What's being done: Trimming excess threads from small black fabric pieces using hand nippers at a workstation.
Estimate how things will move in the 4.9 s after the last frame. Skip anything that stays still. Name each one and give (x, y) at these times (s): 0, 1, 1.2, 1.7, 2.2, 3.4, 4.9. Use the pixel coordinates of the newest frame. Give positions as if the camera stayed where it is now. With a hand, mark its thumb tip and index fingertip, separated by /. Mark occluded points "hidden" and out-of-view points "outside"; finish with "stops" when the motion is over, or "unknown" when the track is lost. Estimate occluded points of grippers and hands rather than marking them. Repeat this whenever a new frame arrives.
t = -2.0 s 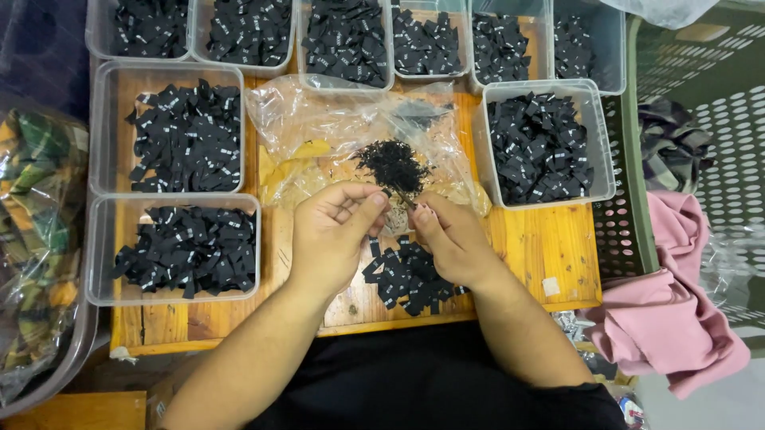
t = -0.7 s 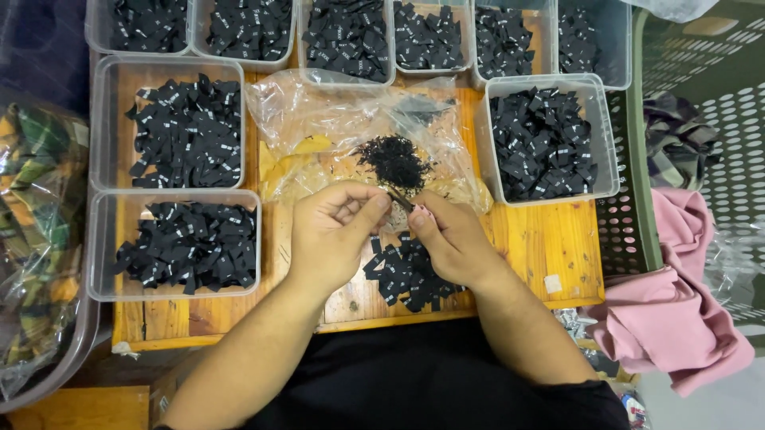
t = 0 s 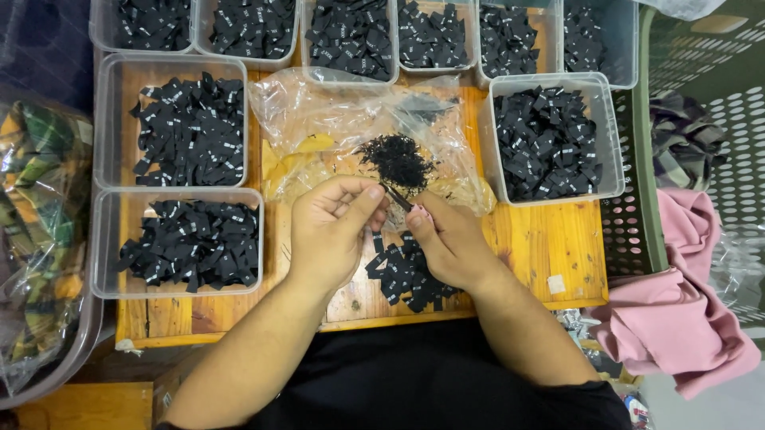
left hand: (375, 188)/(380, 186) (382, 193)/(386, 188) (377, 190)/(382, 188) (382, 192)/(386, 190) (383, 192)/(385, 190) (386, 199)/(389, 193) (387, 203)/(390, 197)

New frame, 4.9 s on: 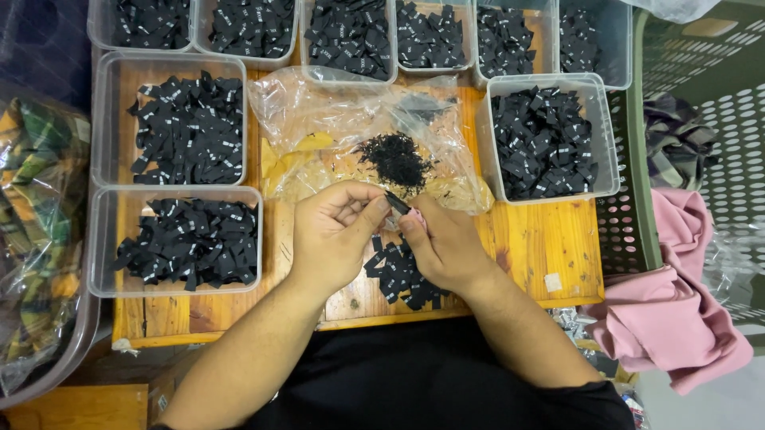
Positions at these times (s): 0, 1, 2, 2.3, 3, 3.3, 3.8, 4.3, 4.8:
pink-handled thread nippers: (409, 211) (407, 210) (408, 210) (417, 198) (404, 207) stops
left hand: (385, 201)/(389, 195) (384, 197)/(389, 192) (390, 198)/(393, 193) (379, 193)/(383, 187) (371, 189)/(374, 187) (373, 188)/(376, 186) (374, 191)/(377, 187) (374, 191)/(378, 189) (384, 198)/(388, 193)
right hand: (406, 218)/(408, 225) (412, 214)/(404, 224) (414, 210)/(406, 228) (432, 200)/(415, 227) (409, 208)/(400, 225) stops

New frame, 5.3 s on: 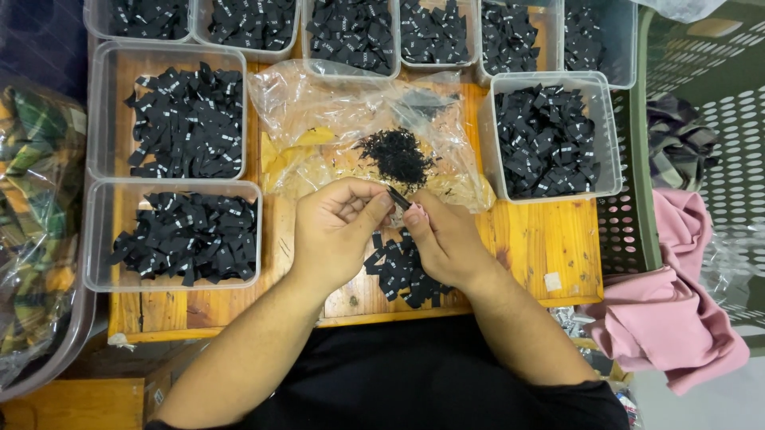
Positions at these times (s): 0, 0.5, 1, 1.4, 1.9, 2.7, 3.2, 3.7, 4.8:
pink-handled thread nippers: (410, 207) (409, 207) (409, 207) (423, 194) (443, 188) (548, 97) (500, 7) (486, 146) (448, 192)
small black fabric label: (390, 191) (390, 192) (391, 192) (393, 190) (391, 196) (489, 97) hidden hidden hidden
left hand: (386, 196)/(391, 191) (384, 198)/(388, 193) (389, 199)/(392, 195) (384, 195)/(389, 191) (371, 194)/(393, 185) (363, 189)/(361, 157) (372, 192)/(366, 164) (346, 180)/(348, 159) (360, 190)/(365, 178)
right hand: (410, 210)/(404, 219) (411, 213)/(407, 223) (411, 211)/(408, 223) (433, 195)/(418, 222) (410, 192)/(407, 183) (509, 102)/(515, 103) (484, 24)/(513, 36) (451, 161)/(457, 145) (414, 201)/(411, 200)

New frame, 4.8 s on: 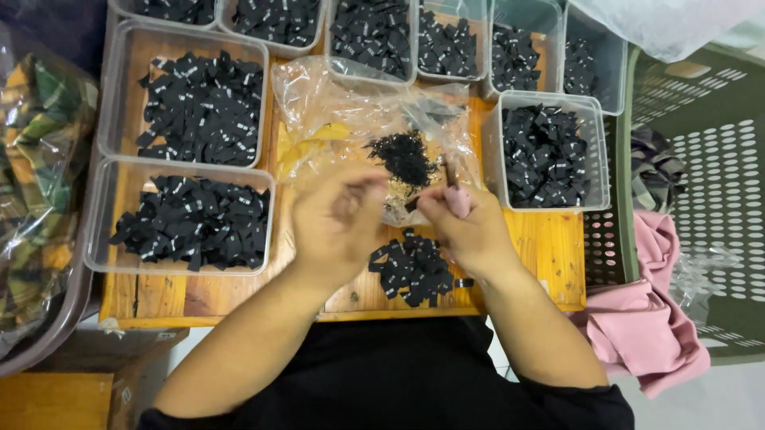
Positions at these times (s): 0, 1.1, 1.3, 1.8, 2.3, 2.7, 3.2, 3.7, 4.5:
pink-handled thread nippers: (455, 195) (454, 198) (435, 196) (418, 209) (416, 210) (415, 210) (413, 212) (411, 209) (419, 201)
small black fabric label: (412, 204) (414, 192) (402, 188) (397, 188) (403, 194) stops
left hand: (383, 183)/(388, 171) (404, 197)/(412, 183) (394, 191)/(399, 183) (392, 189)/(397, 185) (397, 196)/(400, 191) (397, 197)/(400, 192) (397, 197)/(399, 194) (398, 195)/(400, 194) (397, 193)/(401, 188)
right hand: (423, 201)/(420, 200) (430, 194)/(420, 186) (446, 197)/(420, 213) (422, 210)/(404, 211) (419, 210)/(404, 218) (419, 209)/(404, 218) (419, 212)/(404, 224) (418, 212)/(406, 224) (432, 200)/(416, 233)

